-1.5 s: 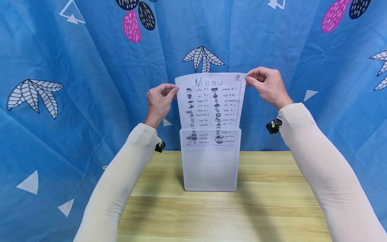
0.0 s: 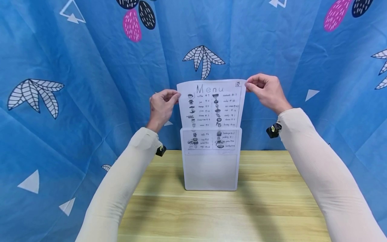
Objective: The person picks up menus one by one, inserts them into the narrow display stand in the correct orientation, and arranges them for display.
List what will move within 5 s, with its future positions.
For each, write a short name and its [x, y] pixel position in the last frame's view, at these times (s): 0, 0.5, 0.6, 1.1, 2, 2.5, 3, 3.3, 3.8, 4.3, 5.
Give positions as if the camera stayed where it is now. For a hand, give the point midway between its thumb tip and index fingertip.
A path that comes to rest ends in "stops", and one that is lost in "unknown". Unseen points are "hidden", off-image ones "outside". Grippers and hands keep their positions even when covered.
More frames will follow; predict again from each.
white paper menu sheet: [211, 120] [212, 122] [212, 122] [211, 124] [211, 127] [211, 129] [211, 131] [211, 131] [211, 133] [211, 135] [211, 137]
left hand: [176, 93] [177, 96] [177, 96] [178, 97] [176, 92] [176, 94] [176, 96] [176, 97] [177, 99] [178, 101] [179, 104]
right hand: [244, 84] [243, 86] [243, 87] [242, 87] [241, 91] [240, 92] [240, 94] [239, 95] [239, 98] [239, 100] [239, 103]

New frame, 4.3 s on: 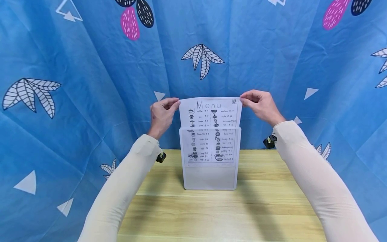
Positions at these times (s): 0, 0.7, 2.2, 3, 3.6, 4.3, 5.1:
white paper menu sheet: [210, 134] [210, 137] [210, 143] [210, 146] [210, 148] [210, 150] [210, 153]
left hand: [177, 101] [178, 103] [178, 111] [178, 115] [179, 117] [179, 119] [180, 122]
right hand: [239, 99] [238, 102] [237, 110] [236, 114] [236, 116] [236, 118] [236, 121]

